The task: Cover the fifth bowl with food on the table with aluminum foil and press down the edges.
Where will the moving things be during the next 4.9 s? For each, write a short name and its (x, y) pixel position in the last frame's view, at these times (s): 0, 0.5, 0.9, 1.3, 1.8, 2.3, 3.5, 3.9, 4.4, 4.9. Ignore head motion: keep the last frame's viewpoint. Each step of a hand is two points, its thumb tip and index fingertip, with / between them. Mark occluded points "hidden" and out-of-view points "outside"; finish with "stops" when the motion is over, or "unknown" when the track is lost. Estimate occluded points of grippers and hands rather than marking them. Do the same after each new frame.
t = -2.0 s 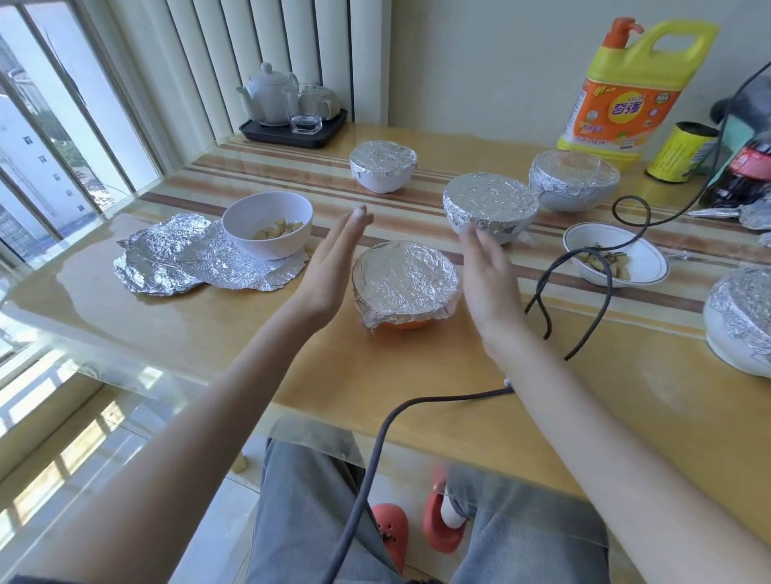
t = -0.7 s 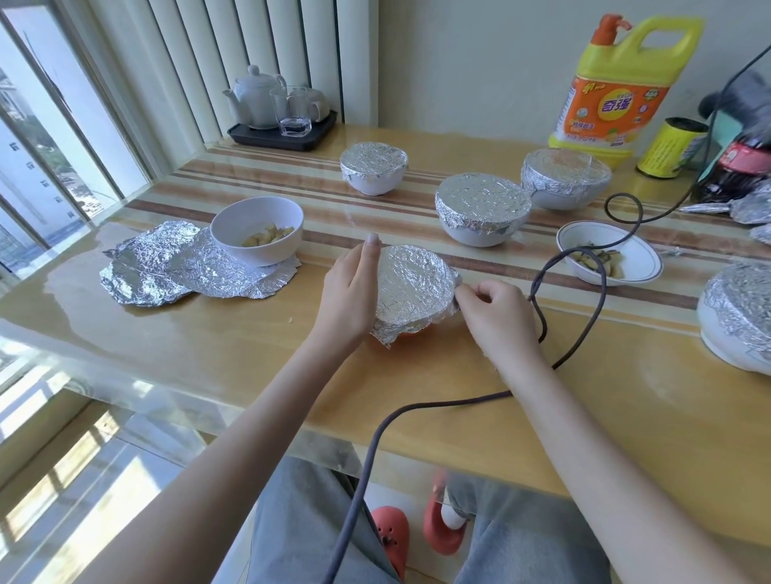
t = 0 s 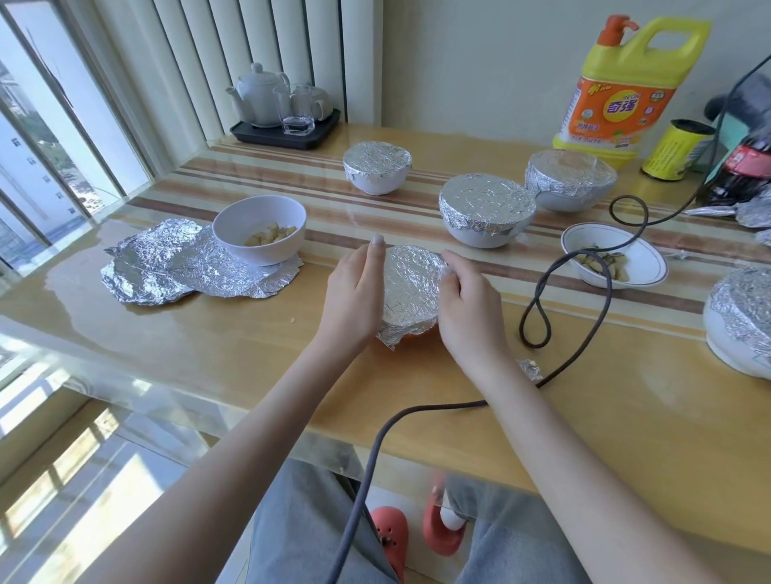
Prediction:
left hand: (375, 231)/(390, 267) (368, 235)/(389, 263) (363, 221)/(376, 235) (370, 220)/(410, 252) (368, 224)/(396, 270) (367, 244)/(407, 257) (354, 222)/(398, 243) (344, 237)/(379, 243) (365, 212)/(409, 242) (357, 214)/(387, 232)
right hand: (450, 267)/(442, 244) (455, 259)/(429, 289) (478, 239)/(461, 240) (430, 241)/(431, 274) (424, 235)/(429, 272) (457, 260)/(443, 249) (449, 242)/(427, 249) (450, 210)/(426, 240) (462, 230)/(425, 252) (460, 210)/(419, 248)

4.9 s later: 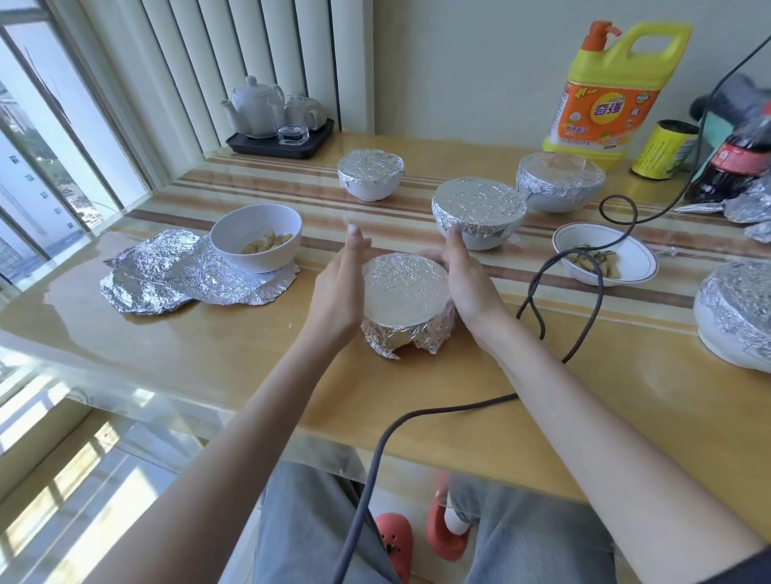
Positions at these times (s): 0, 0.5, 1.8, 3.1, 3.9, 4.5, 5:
left hand: (350, 220)/(381, 237) (352, 223)/(399, 247) (343, 231)/(393, 252) (340, 220)/(395, 259) (424, 346)/(453, 276) (425, 342)/(446, 267) (423, 337)/(447, 266)
right hand: (451, 212)/(414, 252) (441, 210)/(396, 241) (475, 253)/(431, 252) (463, 219)/(418, 245) (435, 344)/(427, 340) (438, 311)/(437, 308) (445, 305)/(442, 290)

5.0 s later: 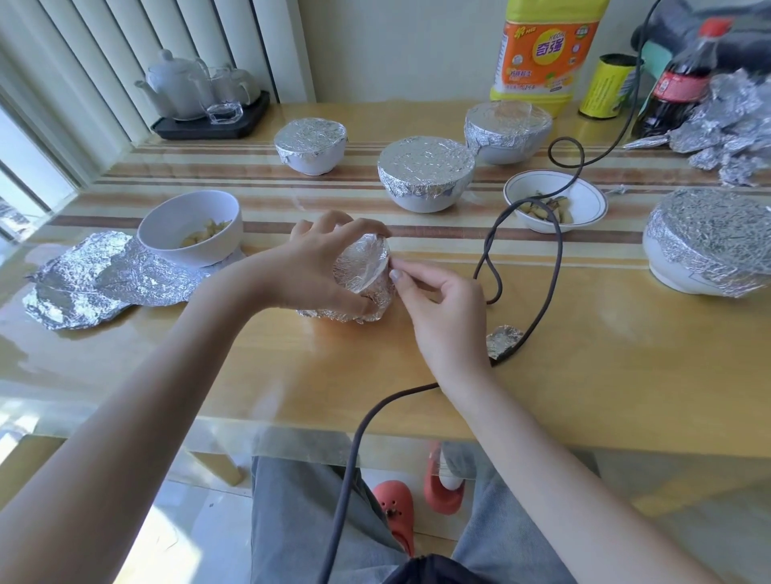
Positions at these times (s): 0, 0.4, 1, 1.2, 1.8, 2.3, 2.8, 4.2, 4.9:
left hand: (375, 309)/(396, 232) (385, 290)/(386, 222) (391, 292)/(387, 224) (388, 289)/(384, 222) (393, 289)/(383, 228) (394, 335)/(415, 258) (385, 322)/(404, 260) (386, 325)/(390, 245) (356, 332)/(391, 256)
right hand: (397, 273)/(393, 258) (406, 304)/(410, 275) (394, 289)/(388, 269) (412, 307)/(393, 263) (408, 299)/(381, 234) (388, 296)/(394, 262) (397, 280)/(390, 272) (407, 304)/(387, 254) (375, 300)/(386, 288)

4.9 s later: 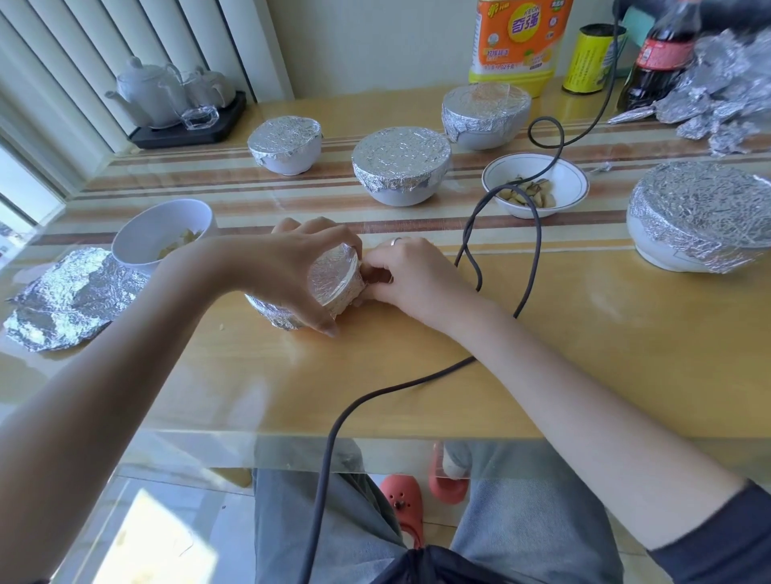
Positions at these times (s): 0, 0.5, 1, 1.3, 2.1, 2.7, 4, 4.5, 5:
left hand: (335, 335)/(366, 255) (335, 331)/(368, 244) (334, 329)/(369, 240) (335, 329)/(365, 248) (343, 339)/(356, 252) (340, 348)/(356, 254) (341, 341)/(354, 245) (341, 330)/(350, 245) (339, 330)/(338, 240)
right hand: (354, 300)/(365, 287) (353, 287)/(384, 254) (357, 275)/(379, 254) (355, 263)/(371, 253) (332, 328)/(354, 285) (356, 298)/(360, 304) (350, 278)/(369, 260) (389, 312)/(363, 251) (380, 294)/(335, 257)

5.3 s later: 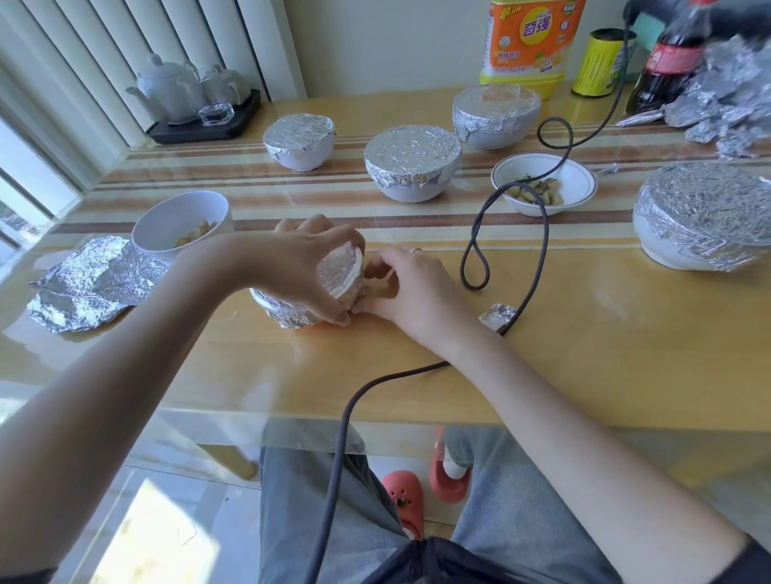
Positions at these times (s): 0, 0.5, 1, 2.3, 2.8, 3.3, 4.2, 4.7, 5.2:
foil-covered orange bowl: (323, 281) (322, 280) (323, 280) (314, 285) (315, 288) (312, 287) (312, 290) (310, 289) (312, 297)
left hand: (348, 322)/(369, 249) (348, 321)/(366, 245) (348, 319)/(365, 246) (315, 352)/(357, 246) (314, 348)/(357, 243) (320, 343)/(349, 244) (329, 343)/(342, 239) (336, 338)/(332, 240) (313, 363)/(366, 261)
right hand: (351, 308)/(364, 279) (359, 282)/(368, 279) (359, 288)/(388, 271) (342, 308)/(358, 267) (364, 304)/(352, 255) (365, 309)/(361, 250) (351, 301)/(362, 292) (343, 294)/(369, 278) (319, 330)/(352, 294)

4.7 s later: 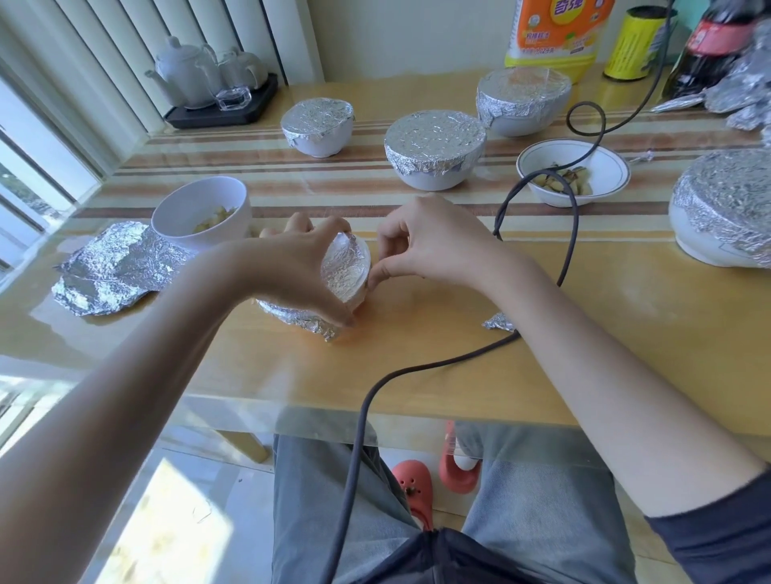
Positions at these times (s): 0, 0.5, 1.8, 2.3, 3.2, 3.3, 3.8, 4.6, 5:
left hand: (353, 328)/(351, 228) (330, 353)/(385, 250) (329, 343)/(373, 248) (348, 360)/(367, 201) (334, 359)/(381, 264) (334, 360)/(379, 262) (336, 358)/(380, 267) (356, 350)/(379, 259) (339, 359)/(376, 240)
right hand: (361, 284)/(389, 268) (338, 320)/(371, 284) (359, 296)/(384, 280) (354, 334)/(377, 292) (360, 302)/(363, 306) (362, 298)/(371, 307) (361, 305)/(390, 287) (370, 282)/(387, 289) (378, 303)/(354, 280)

